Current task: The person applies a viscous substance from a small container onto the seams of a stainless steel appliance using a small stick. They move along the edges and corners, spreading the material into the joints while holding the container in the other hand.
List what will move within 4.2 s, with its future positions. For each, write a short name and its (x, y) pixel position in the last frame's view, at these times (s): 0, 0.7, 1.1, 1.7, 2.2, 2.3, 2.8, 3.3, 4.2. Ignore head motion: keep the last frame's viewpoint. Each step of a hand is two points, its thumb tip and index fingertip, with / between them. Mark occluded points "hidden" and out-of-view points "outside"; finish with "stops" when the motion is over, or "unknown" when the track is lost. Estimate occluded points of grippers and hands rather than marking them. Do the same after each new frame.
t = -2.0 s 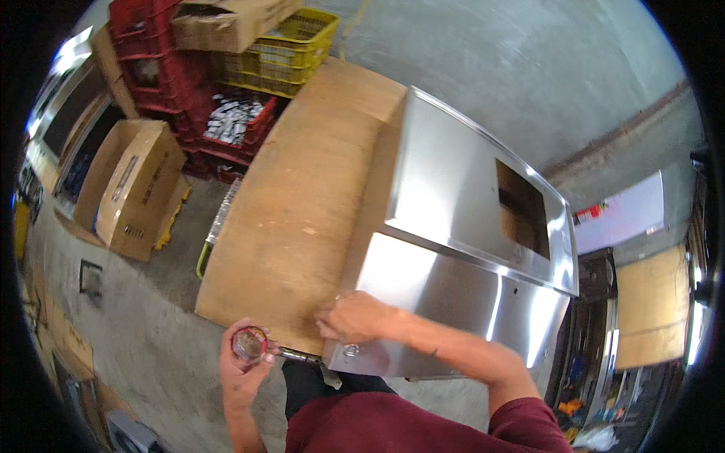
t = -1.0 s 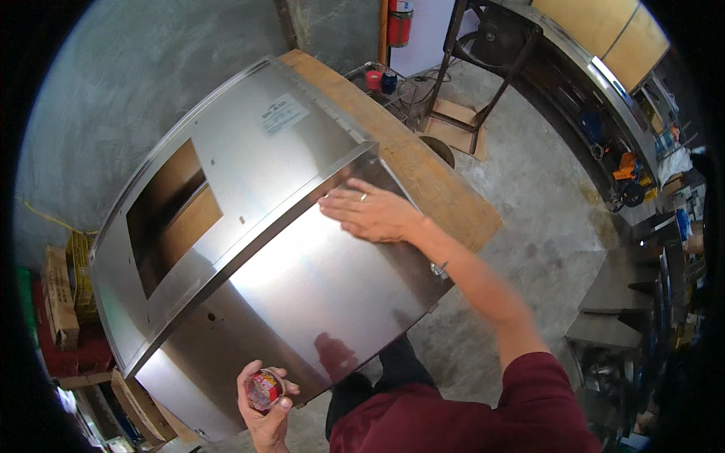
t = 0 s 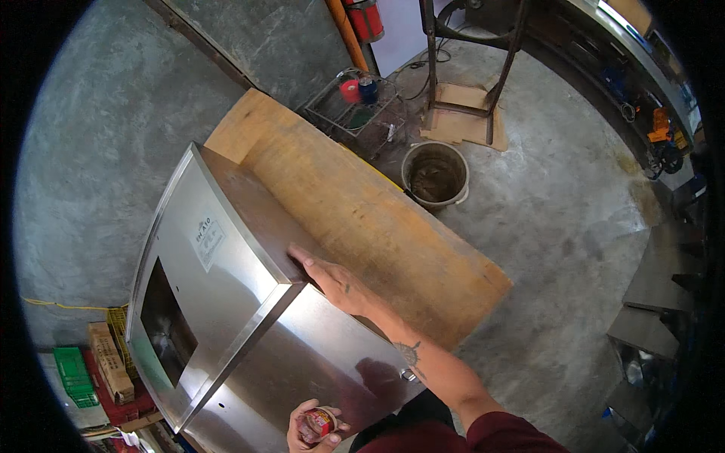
small round container with red label: (317, 425) (323, 434) outside outside outside outside outside outside outside
left hand: (341, 439)/(313, 399) (344, 448)/(320, 410) outside/(286, 447) outside outside outside outside outside outside
right hand: (311, 263)/(300, 250) (334, 265)/(326, 238) (239, 444)/(230, 423) unknown

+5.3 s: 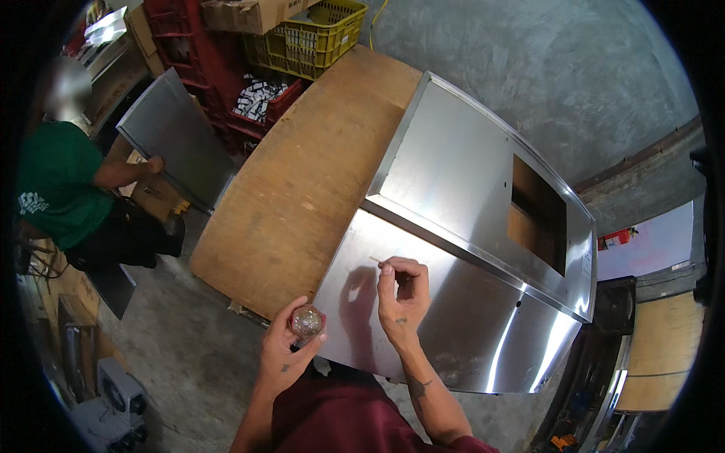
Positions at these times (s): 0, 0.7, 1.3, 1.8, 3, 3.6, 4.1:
small round container with red label: (307, 322) (266, 305) (243, 299) stops
thin applicator stick: (377, 260) (361, 168) (370, 178) stops
left hand: (323, 335)/(303, 298) (277, 318)/(261, 286) (253, 311)/(239, 284) (251, 311)/(238, 283) stops
right hand: (383, 268)/(391, 263) (361, 162)/(369, 162) (368, 171)/(375, 169) (370, 171)/(377, 169) (371, 173)/(378, 169) (371, 173)/(379, 169) (371, 167)/(376, 165)

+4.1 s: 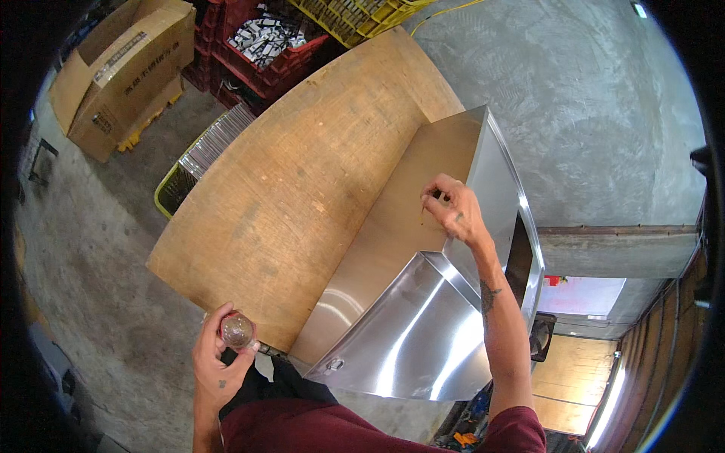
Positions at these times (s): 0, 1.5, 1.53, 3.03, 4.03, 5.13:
small round container with red label: (238, 331) (338, 388) (337, 386) (301, 366) (306, 367) (359, 381)
thin applicator stick: (423, 211) (357, 394) (358, 394) (418, 258) (415, 255) (389, 391)
left hand: (251, 349)/(230, 310) (342, 401)/(346, 360) (342, 399)/(346, 359) (316, 381)/(297, 339) (320, 381)/(303, 342) (356, 395)/(371, 357)
right hand: (427, 199)/(430, 196) (365, 400)/(372, 392) (366, 399)/(374, 392) (414, 266)/(421, 269) (410, 263)/(418, 266) (390, 396)/(403, 388)

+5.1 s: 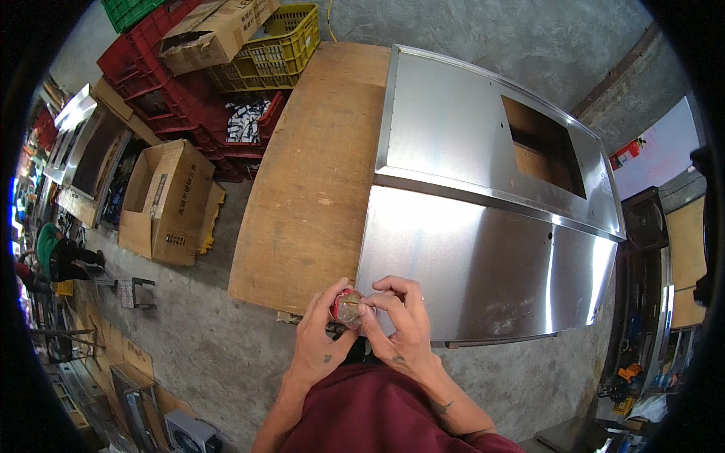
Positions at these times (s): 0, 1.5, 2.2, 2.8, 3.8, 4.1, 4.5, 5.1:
small round container with red label: (348, 307) (422, 326) (420, 326) (422, 322) (435, 315) (453, 311) (456, 317) (458, 318)
thin applicator stick: (353, 302) (514, 222) (478, 210) (479, 209) (517, 238) (555, 229) (546, 224) (547, 223)
left hand: (358, 324)/(343, 280) (442, 331)/(410, 306) (439, 328)/(406, 307) (440, 325)/(409, 303) (451, 321)/(426, 294) (467, 319)/(446, 288) (470, 324)/(447, 294) (473, 323)/(449, 296)
right hand: (362, 310)/(367, 298) (513, 230)/(521, 228) (477, 218)/(486, 216) (478, 216)/(485, 215) (517, 244)/(522, 243) (554, 235)/(558, 237) (547, 229)/(549, 231) (548, 228)/(548, 230)

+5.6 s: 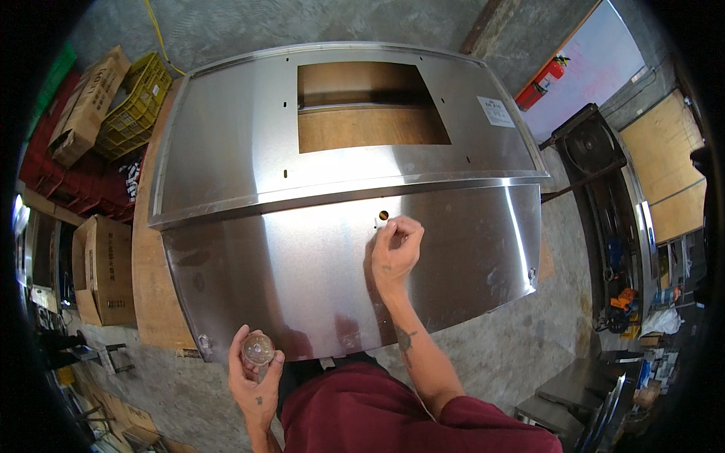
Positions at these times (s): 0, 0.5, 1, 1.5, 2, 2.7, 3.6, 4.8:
small round container with red label: (258, 350) (271, 373) (291, 409) (356, 362) (398, 329) (395, 324) (395, 325) (413, 314)
thin applicator stick: (385, 219) (284, 383) (290, 415) (475, 296) (479, 196) (474, 192) (482, 196) (531, 187)
left hand: (279, 354)/(245, 328) (285, 380)/(251, 351) (303, 415)/(274, 390) (375, 371)/(346, 340) (418, 335)/(386, 309) (413, 329)/(383, 303) (415, 329)/(384, 303) (430, 321)/(403, 292)
right hand: (386, 224)/(391, 226) (298, 383)/(299, 376) (302, 419)/(303, 415) (473, 301)/(481, 299) (479, 202)/(485, 202) (475, 197)/(479, 197) (485, 203)/(489, 204) (534, 191)/(534, 194)

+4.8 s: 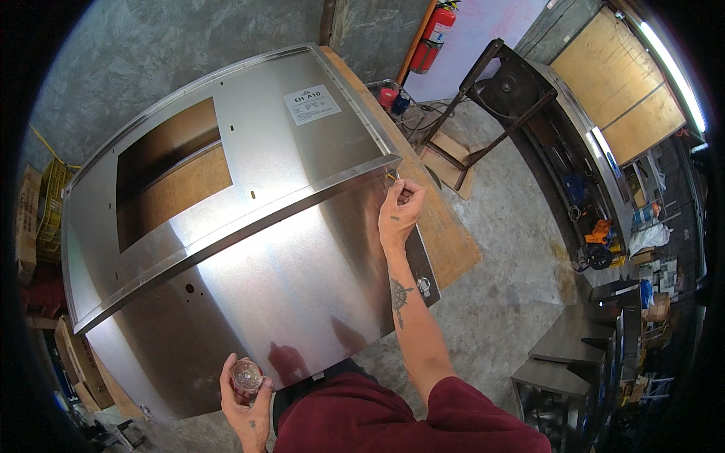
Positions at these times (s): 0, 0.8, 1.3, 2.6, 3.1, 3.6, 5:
small round container with red label: (246, 377) (247, 379) (267, 395) (392, 348) (416, 286) (415, 271) (415, 269)
thin applicator stick: (392, 177) (399, 180) (296, 364) (458, 248) (392, 169) (378, 154) (367, 166)
left hand: (266, 381)/(234, 356) (268, 383)/(233, 358) (284, 399)/(243, 378) (411, 349)/(374, 331) (434, 286)/(396, 271) (434, 272)/(395, 257) (435, 269)/(395, 257)
right hand: (397, 181)/(400, 184) (403, 187)/(405, 188) (314, 362)/(314, 354) (470, 252)/(469, 248) (404, 168)/(398, 171) (388, 154)/(381, 155) (377, 164)/(373, 168)

